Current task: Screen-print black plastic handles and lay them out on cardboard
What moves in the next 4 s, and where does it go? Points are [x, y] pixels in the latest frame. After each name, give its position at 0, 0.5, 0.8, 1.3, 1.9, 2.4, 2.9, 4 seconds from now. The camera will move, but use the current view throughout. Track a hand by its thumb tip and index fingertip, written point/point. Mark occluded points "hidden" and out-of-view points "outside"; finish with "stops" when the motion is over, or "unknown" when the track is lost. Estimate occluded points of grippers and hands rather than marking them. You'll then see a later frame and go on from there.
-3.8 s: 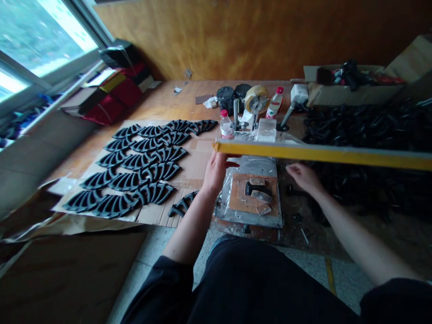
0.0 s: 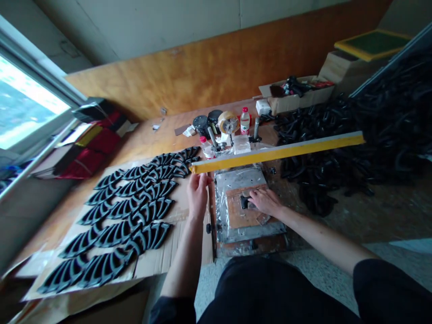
aluminium screen-printing frame: [263, 151] [260, 198] [257, 197] [256, 198] [266, 172] [256, 154] [256, 154] [257, 197]
small ink-covered squeegee: [242, 144] [242, 144] [245, 181] [247, 203] [241, 148] [241, 148] [241, 148] [240, 177]
black plastic handle: [248, 201] hidden hidden hidden [249, 203] [234, 204] hidden [195, 219]
left hand: [204, 174]/[208, 174] [227, 206]/[225, 199] [229, 210]/[224, 200] [229, 210]/[225, 202] [202, 176]/[215, 175] [234, 206]/[241, 214] unknown
right hand: [249, 201]/[251, 199] [272, 168]/[271, 158] [248, 187]/[247, 184] [257, 202]/[251, 204] [278, 158]/[277, 159] [254, 206]/[255, 208] [313, 196]/[314, 191] [250, 178]/[247, 169]

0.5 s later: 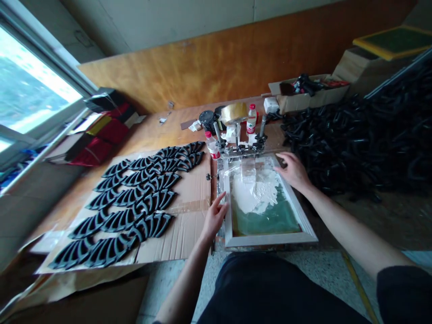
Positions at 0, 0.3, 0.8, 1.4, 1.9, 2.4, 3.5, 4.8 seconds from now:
aluminium screen-printing frame: [262, 196] [259, 196] [258, 197] [270, 171] [260, 153] [260, 153] [259, 196] [275, 152]
small ink-covered squeegee: [248, 170] [248, 179] [250, 201] [246, 145] [246, 145] [246, 145] [244, 174] [239, 145]
black plastic handle: hidden hidden hidden [250, 201] [235, 201] hidden [198, 213] [198, 213]
black plastic handle: hidden hidden hidden hidden hidden [314, 195] hidden [191, 219]
left hand: [228, 202]/[226, 195] [230, 206]/[225, 196] [230, 206]/[226, 198] [205, 170]/[219, 170] [235, 203]/[241, 211] unknown
right hand: [276, 168]/[276, 158] [250, 185]/[249, 182] [258, 200]/[252, 202] [283, 158]/[282, 159] [255, 204]/[256, 206] [316, 199]/[317, 194] [253, 177]/[250, 167] [273, 173]/[274, 176]

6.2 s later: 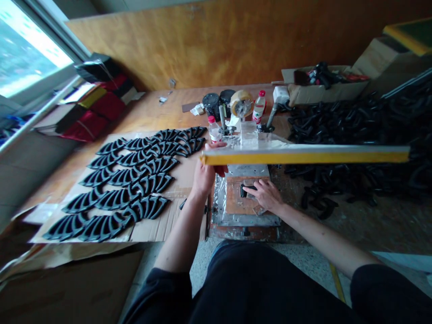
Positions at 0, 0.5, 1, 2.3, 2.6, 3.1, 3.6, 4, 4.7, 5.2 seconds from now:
aluminium screen-printing frame: [280, 153] [256, 189] [257, 189] [279, 142] [279, 142] [279, 142] [262, 188] [257, 188] [258, 189] [280, 135]
small ink-covered squeegee: [249, 135] [249, 135] [255, 195] [249, 130] [249, 130] [249, 130] [249, 130] [249, 179] [251, 176] [252, 126]
black plastic handle: [248, 190] hidden hidden [227, 198] [181, 210] stops
left hand: [208, 147]/[225, 152] [228, 199]/[225, 188] [229, 199]/[225, 190] [228, 199]/[233, 204] [187, 208]/[190, 215] [200, 169]/[205, 173] [224, 186]/[225, 182] [228, 196]/[225, 189] [228, 195]/[224, 188] [207, 149]/[221, 146]
right hand: [255, 192]/[247, 187] [267, 165]/[270, 151] [259, 196]/[254, 200] [251, 199]/[250, 202] [296, 195]/[301, 200] [259, 191]/[250, 188] unknown

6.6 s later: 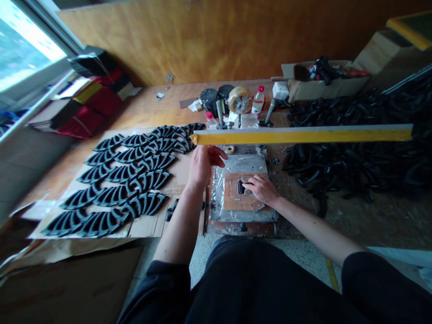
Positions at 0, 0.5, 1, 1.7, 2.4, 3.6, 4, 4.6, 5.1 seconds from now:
aluminium screen-printing frame: [277, 135] [254, 184] [254, 185] [263, 179] [262, 138] [262, 138] [262, 138] [262, 138] [273, 145]
small ink-covered squeegee: [249, 121] [247, 159] [254, 189] [246, 127] stops
black plastic handle: [195, 197] [195, 197] [195, 197] [195, 197] [195, 197] [183, 189] [199, 158] hidden hidden
black plastic handle: [188, 201] [188, 201] [188, 201] [188, 201] [188, 201] [176, 192] [195, 160] hidden hidden
black plastic handle: [180, 206] [180, 206] [180, 206] [180, 206] [180, 206] [167, 195] [189, 160] hidden hidden
black plastic handle: [171, 211] [171, 211] [171, 211] [171, 211] [171, 211] [158, 201] [181, 162] hidden hidden
black plastic handle: [246, 186] hidden hidden hidden [209, 200] [191, 186] [205, 159] hidden hidden
black plastic handle: hidden hidden hidden hidden hidden hidden hidden [318, 195] [244, 186]
left hand: [200, 139]/[218, 141] [225, 192]/[221, 183] [224, 192]/[222, 185] [207, 168]/[221, 170] [213, 198]/[223, 204] [190, 200]/[184, 194] [200, 167]/[195, 166] [202, 170]/[199, 166] [204, 153]/[208, 155]
right hand: [248, 188]/[243, 187] [257, 162]/[259, 150] [258, 192]/[252, 194] [282, 139]/[281, 132] [220, 203]/[222, 203] [189, 198]/[188, 196] [217, 179]/[213, 175] [313, 203]/[316, 204] [249, 189]/[242, 187]

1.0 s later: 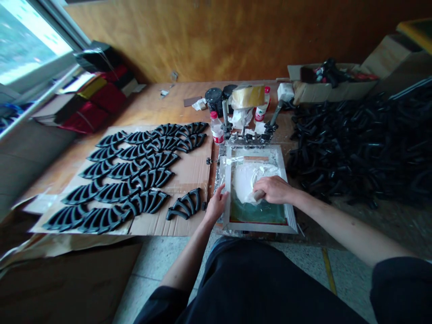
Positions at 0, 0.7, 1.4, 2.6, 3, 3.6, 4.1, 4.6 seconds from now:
aluminium screen-printing frame: [257, 187] [268, 181] [268, 140] [268, 140] [268, 140] [268, 140] [280, 148] [267, 185]
small ink-covered squeegee: [259, 192] [252, 128] stops
black plastic handle: [198, 196] [198, 196] [198, 196] [185, 188] [202, 158] hidden hidden [200, 156]
black plastic handle: [191, 201] [191, 201] [191, 201] [177, 191] [197, 159] hidden hidden [194, 157]
black plastic handle: [184, 205] [184, 205] [184, 205] [169, 194] [192, 159] hidden hidden [189, 159]
black plastic handle: [176, 212] [176, 212] [176, 212] [160, 200] [184, 161] hidden hidden [183, 160]
black plastic handle: hidden hidden [211, 201] [193, 185] [208, 158] hidden hidden [205, 155]
black plastic handle: hidden hidden hidden hidden hidden [321, 200] [247, 188] hidden
left hand: [227, 193]/[225, 186] [212, 169]/[225, 171] [215, 199]/[225, 205] [192, 199]/[185, 193] [202, 166]/[197, 165] [204, 170]/[202, 165] [209, 153]/[212, 156] [221, 174]/[226, 174]
right hand: [261, 194]/[255, 196] [288, 141]/[286, 134] [222, 204]/[225, 204] [191, 198]/[190, 196] [220, 180]/[216, 175] [316, 207]/[318, 208] [252, 191]/[245, 188] unknown

